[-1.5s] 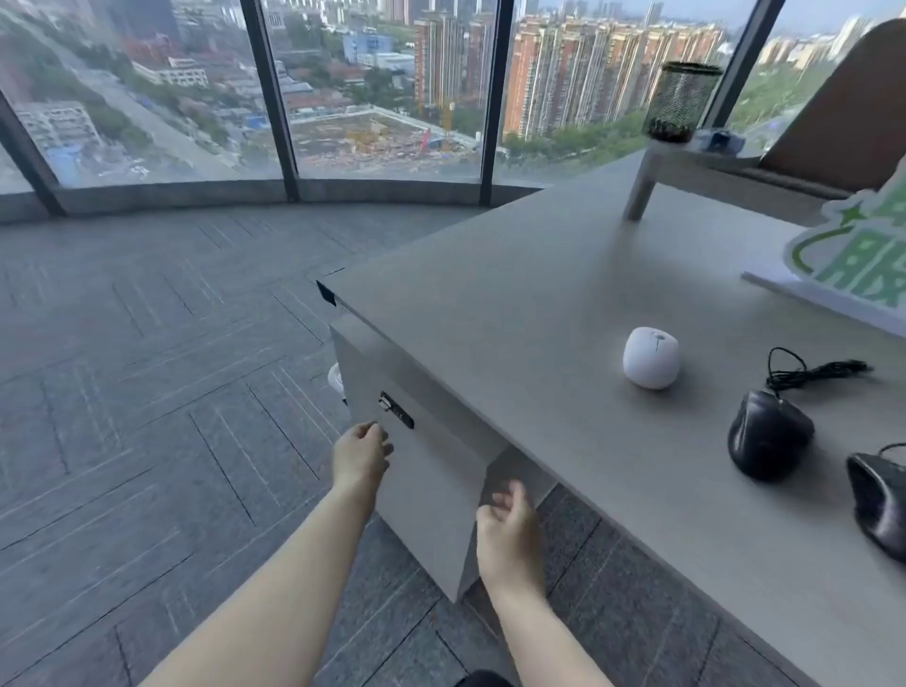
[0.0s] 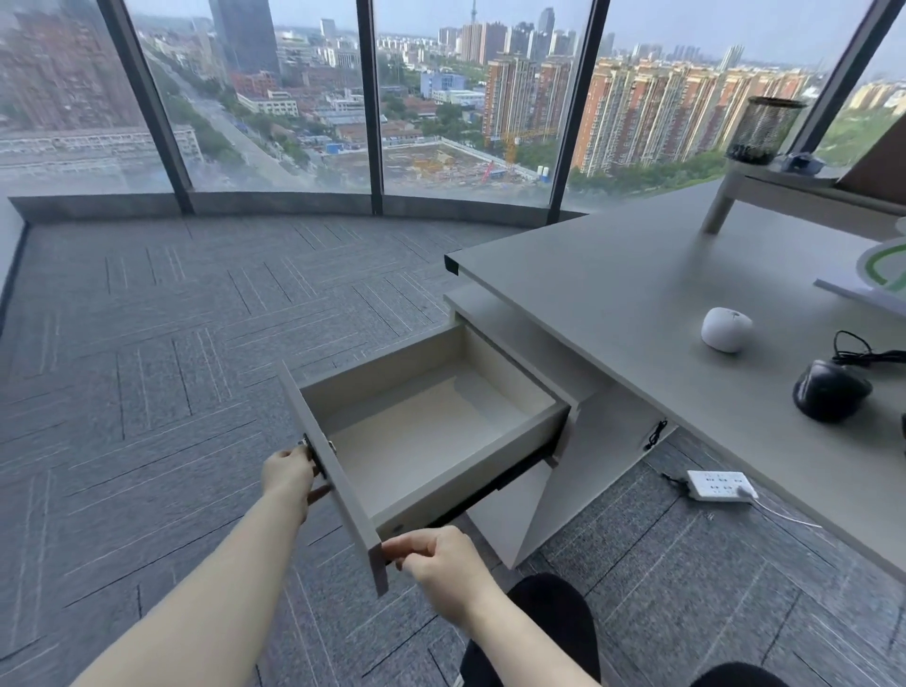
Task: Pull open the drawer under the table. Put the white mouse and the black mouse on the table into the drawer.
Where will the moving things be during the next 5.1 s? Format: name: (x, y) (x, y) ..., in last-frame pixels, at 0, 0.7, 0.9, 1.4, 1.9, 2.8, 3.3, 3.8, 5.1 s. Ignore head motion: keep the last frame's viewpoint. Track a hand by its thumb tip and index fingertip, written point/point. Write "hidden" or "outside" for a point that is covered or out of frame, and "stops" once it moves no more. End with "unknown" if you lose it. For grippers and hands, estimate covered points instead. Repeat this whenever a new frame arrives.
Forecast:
grey drawer with lock: (418, 432) (435, 411) stops
rounded white mouse: (726, 329) (726, 329) (726, 329) (698, 301) (404, 322) (392, 406) (387, 443) stops
black wired mouse: (831, 390) (831, 390) (831, 390) (814, 314) (542, 275) (460, 442) stops
black and silver wired mouse: outside outside outside outside outside outside outside outside (409, 402)
slim white mouse: hidden outside outside outside outside outside outside outside (476, 406)
left hand: (305, 451)/(318, 450) (648, 307)/(647, 295) (734, 327)/(719, 302) (714, 316)/(694, 284) (424, 330)/(397, 307) (432, 380)/(419, 364) (843, 400)/(826, 364) outside (421, 415)/(403, 385)
right hand: (409, 564)/(372, 557) (784, 368)/(804, 335) (776, 370)/(815, 350) (792, 322)/(801, 288) (528, 288)/(532, 248) (477, 381)/(473, 368) outside outside (477, 416)/(479, 390)

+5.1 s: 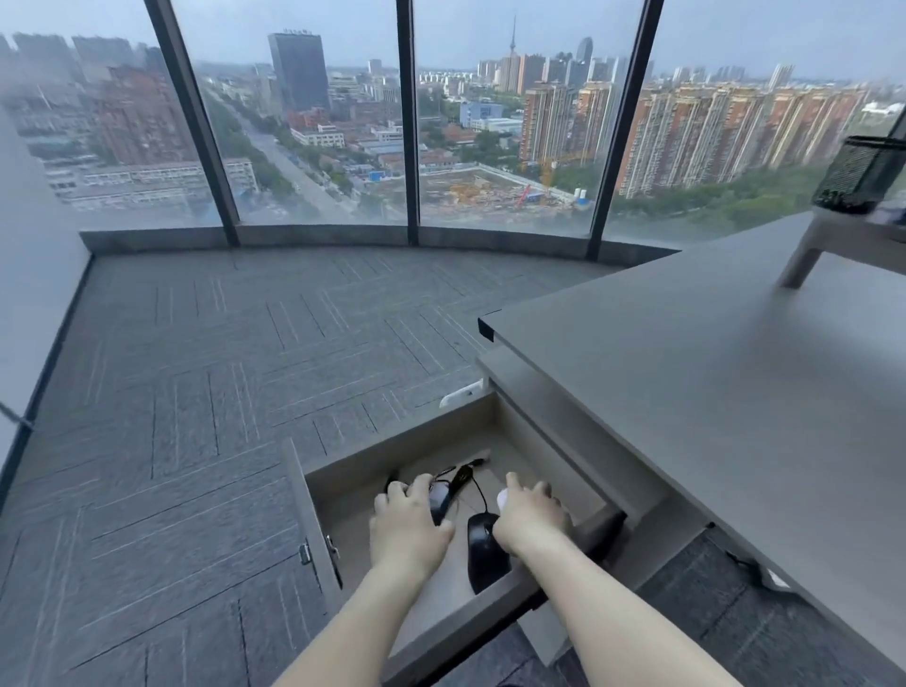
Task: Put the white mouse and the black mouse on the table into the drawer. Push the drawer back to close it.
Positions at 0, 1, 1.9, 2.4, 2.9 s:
grey drawer with lock: (450, 531) (450, 531) (504, 481) (529, 464) (540, 447)
black and silver wired mouse: (432, 503) (441, 607) (441, 607) hidden hidden
slim white mouse: (511, 503) (531, 571) hidden hidden hidden
left hand: (445, 516)/(426, 473) (281, 566)/(284, 535) (477, 532)/(485, 495) (553, 497)/(532, 453) (570, 488)/(548, 445)
right hand: (511, 517)/(515, 479) (373, 682)/(401, 661) (516, 603)/(544, 599) (604, 534)/(651, 520) (619, 524)/(629, 535)

